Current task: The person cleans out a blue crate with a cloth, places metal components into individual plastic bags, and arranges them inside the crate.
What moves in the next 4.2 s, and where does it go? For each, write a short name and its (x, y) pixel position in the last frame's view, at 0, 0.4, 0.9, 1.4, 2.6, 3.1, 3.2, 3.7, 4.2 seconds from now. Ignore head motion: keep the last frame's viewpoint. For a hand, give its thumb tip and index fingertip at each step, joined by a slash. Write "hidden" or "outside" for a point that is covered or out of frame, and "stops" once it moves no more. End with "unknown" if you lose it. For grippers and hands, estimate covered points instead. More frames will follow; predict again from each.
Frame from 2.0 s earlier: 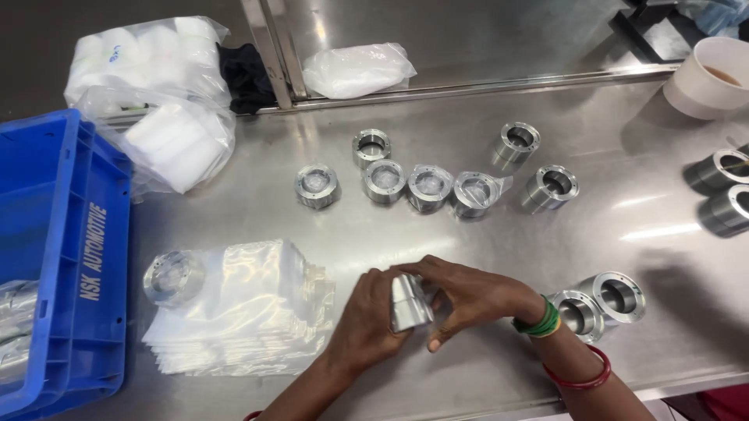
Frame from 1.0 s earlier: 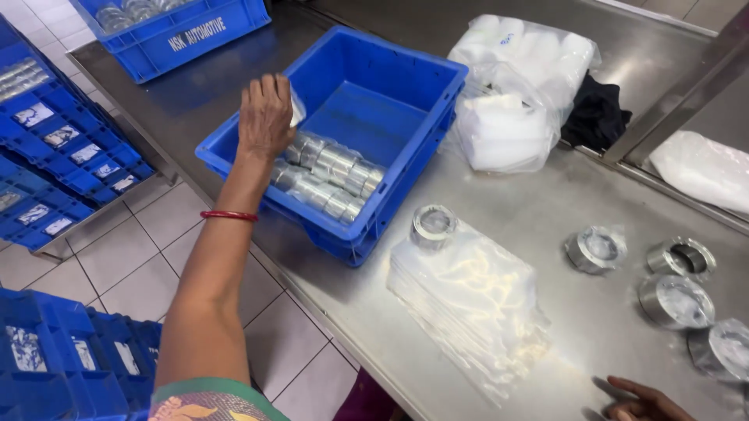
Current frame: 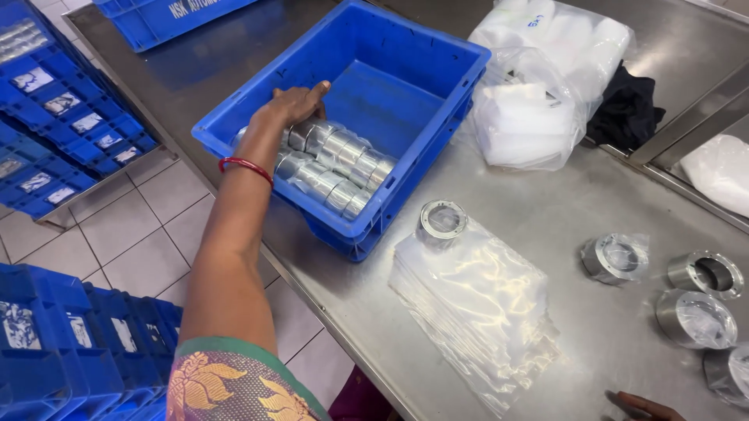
bagged metal ring: (730, 374) (730, 374) (730, 374) (730, 374) outside outside (709, 365) outside (529, 231)
bagged metal ring: (696, 319) (696, 319) (696, 319) (696, 319) (696, 319) (727, 352) (681, 366) outside (499, 237)
left hand: (326, 86)/(324, 120) (370, 109)/(365, 130) (393, 138)/(394, 145) (398, 133)/(392, 148) (374, 141)/(366, 128) (419, 245)/(437, 226) (510, 331)/(538, 308) outside (554, 257)/(547, 214)
right hand: (693, 392)/(690, 372) (639, 411)/(641, 394) (643, 408)/(640, 394) (643, 405)/(636, 390) outside (724, 370)/outside (690, 389)/(736, 347) outside outside

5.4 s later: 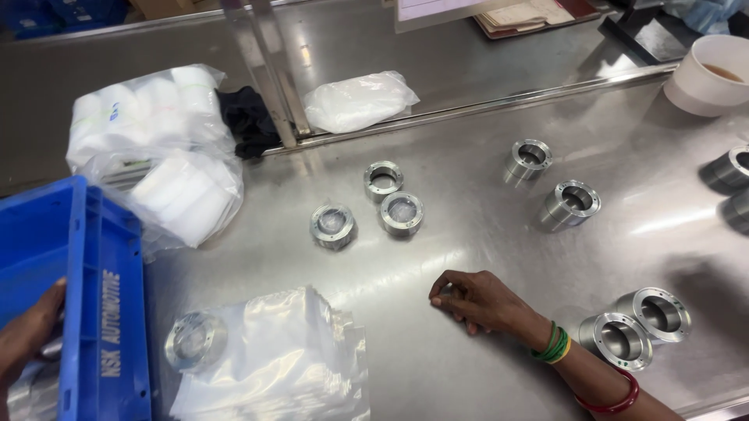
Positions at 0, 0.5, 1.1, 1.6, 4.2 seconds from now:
bagged metal ring: (400, 215) (405, 220) (328, 205) (374, 294) hidden
bagged metal ring: (334, 226) (334, 226) (336, 226) (389, 304) hidden
left hand: (61, 282)/(77, 299) (41, 262)/(61, 275) outside/(48, 280) (382, 355)/(378, 287) (66, 300)/(63, 294)
right hand: (434, 302)/(436, 302) (395, 255)/(406, 204) (321, 236)/(313, 191) (381, 320)/(356, 269) (430, 305)/(430, 301)

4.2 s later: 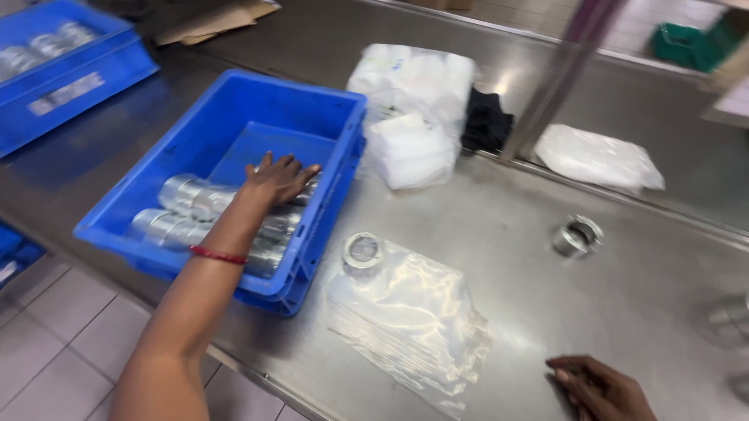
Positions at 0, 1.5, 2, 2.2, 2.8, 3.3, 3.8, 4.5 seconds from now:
bare metal ring: hidden (658, 418) (616, 397) (616, 397) (616, 397) (559, 379) (550, 366) (549, 371)
bare metal ring: hidden (675, 372) (600, 323) stops
bare metal ring: outside outside outside outside (667, 302) stops
bare metal ring: outside outside outside outside (653, 373) stops
clear plastic bag: (404, 310) (404, 310) (404, 310) (404, 310) (404, 310) (404, 310) (399, 297) (452, 333)
left hand: (319, 168)/(311, 164) (439, 366)/(439, 360) unknown
right hand: (560, 371)/(558, 368) (670, 370)/(704, 349) outside (742, 320)/outside (688, 366)/(712, 369) (534, 409)/(570, 350) (523, 397)/(553, 338) (525, 393)/(558, 341)

